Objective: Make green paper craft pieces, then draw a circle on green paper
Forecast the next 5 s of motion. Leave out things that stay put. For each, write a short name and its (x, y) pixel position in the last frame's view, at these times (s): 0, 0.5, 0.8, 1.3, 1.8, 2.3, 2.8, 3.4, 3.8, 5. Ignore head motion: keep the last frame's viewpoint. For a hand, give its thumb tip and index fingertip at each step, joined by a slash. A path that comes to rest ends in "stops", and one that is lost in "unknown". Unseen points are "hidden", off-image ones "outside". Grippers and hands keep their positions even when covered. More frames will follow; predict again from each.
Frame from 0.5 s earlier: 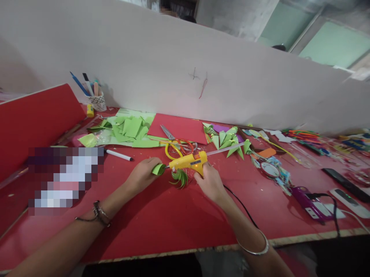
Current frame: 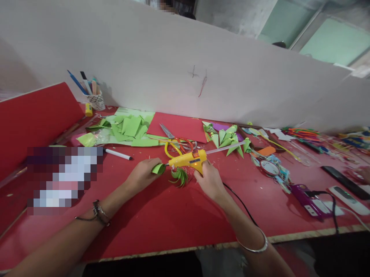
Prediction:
left hand: (161, 170)/(160, 171) (163, 171)/(164, 168) (160, 171)/(164, 165) (159, 167)/(156, 165) (159, 171)/(157, 172) (159, 170)/(156, 171) (157, 167)/(155, 168) (156, 166)/(155, 165) stops
right hand: (198, 169)/(196, 165) (189, 169)/(195, 160) (191, 167)/(196, 159) (190, 168)/(196, 160) (188, 170)/(194, 162) (195, 170)/(195, 165) stops

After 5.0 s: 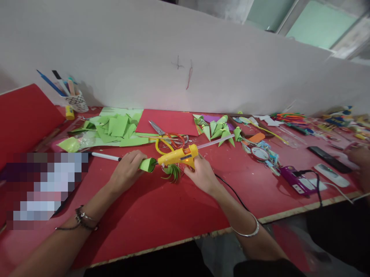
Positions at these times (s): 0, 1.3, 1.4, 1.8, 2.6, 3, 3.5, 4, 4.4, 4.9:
yellow hot glue gun: (180, 155) (179, 156) (180, 156) (182, 154) (212, 142) (215, 150) stops
green paper cone: (148, 165) (148, 164) (148, 164) (148, 163) (146, 160) (148, 165) (145, 161) (141, 156) (144, 157) (145, 161)
left hand: (146, 164)/(147, 162) (147, 165)/(147, 162) (147, 165)/(147, 162) (148, 165)/(148, 162) (148, 165)/(146, 164) (151, 168)/(145, 171) (148, 164)/(145, 166) (149, 161)/(143, 159) stops
right hand: (187, 165)/(185, 158) (187, 167)/(185, 162) (187, 166)/(185, 161) (188, 164)/(187, 157) (212, 151)/(214, 144) (216, 160)/(219, 153) (200, 187)/(190, 173) (180, 177)/(166, 174) (179, 177)/(170, 167) (176, 182)/(166, 173)

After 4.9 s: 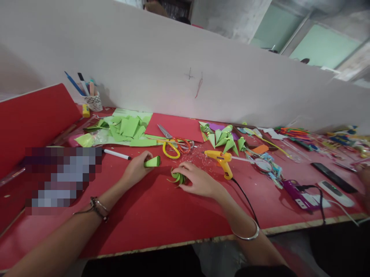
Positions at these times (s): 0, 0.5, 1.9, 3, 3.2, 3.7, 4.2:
green paper cone: (153, 162) (150, 159) (151, 160) (152, 161) (155, 164) (163, 167) (169, 172)
curled fringed green paper piece: (178, 177) (180, 176) (179, 170) (184, 170) (185, 170) (188, 165) (187, 165)
left hand: (154, 165)/(151, 162) (153, 163)/(150, 161) (155, 164)/(151, 163) (156, 165)/(152, 165) (160, 168)/(156, 169) (168, 174)/(166, 172) (172, 178)/(169, 177)
right hand: (181, 184)/(173, 174) (181, 189)/(176, 171) (180, 173)/(175, 164) (182, 172)/(178, 167) (183, 172)/(179, 168) (185, 166)/(182, 160) (185, 166)/(182, 160)

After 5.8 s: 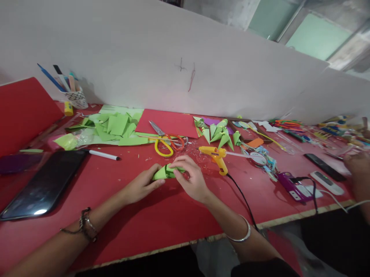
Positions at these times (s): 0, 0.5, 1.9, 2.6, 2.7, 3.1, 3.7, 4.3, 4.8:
left hand: (164, 180)/(163, 177) (164, 181)/(162, 176) (161, 180)/(159, 177) (163, 181)/(160, 179) (163, 181)/(159, 179) (165, 185)/(163, 181) (165, 183)/(171, 175) (165, 181)/(163, 175) (164, 180)/(159, 178)
right hand: (175, 171)/(169, 168) (173, 176)/(168, 173) (172, 179)/(166, 179) (171, 180)/(165, 173) (171, 180)/(166, 169) (172, 177)/(168, 169) (170, 179)/(169, 178) (173, 174)/(171, 174) (172, 175)/(171, 175)

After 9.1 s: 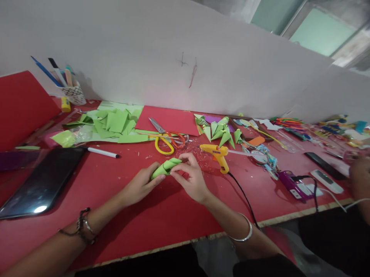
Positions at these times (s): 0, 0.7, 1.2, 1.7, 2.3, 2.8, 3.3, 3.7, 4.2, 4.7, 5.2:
curled fringed green paper piece: (172, 164) (170, 163) (170, 170) (171, 172) (169, 169) (172, 165) stops
left hand: (165, 175)/(165, 174) (165, 176)/(166, 170) (161, 174)/(160, 194) (162, 180)/(160, 179) (159, 180)/(161, 179) (162, 176)/(160, 177) (163, 178)/(161, 178) (162, 177)/(158, 176) (163, 178)/(157, 175) (162, 177)/(158, 176) (163, 175)/(158, 168)

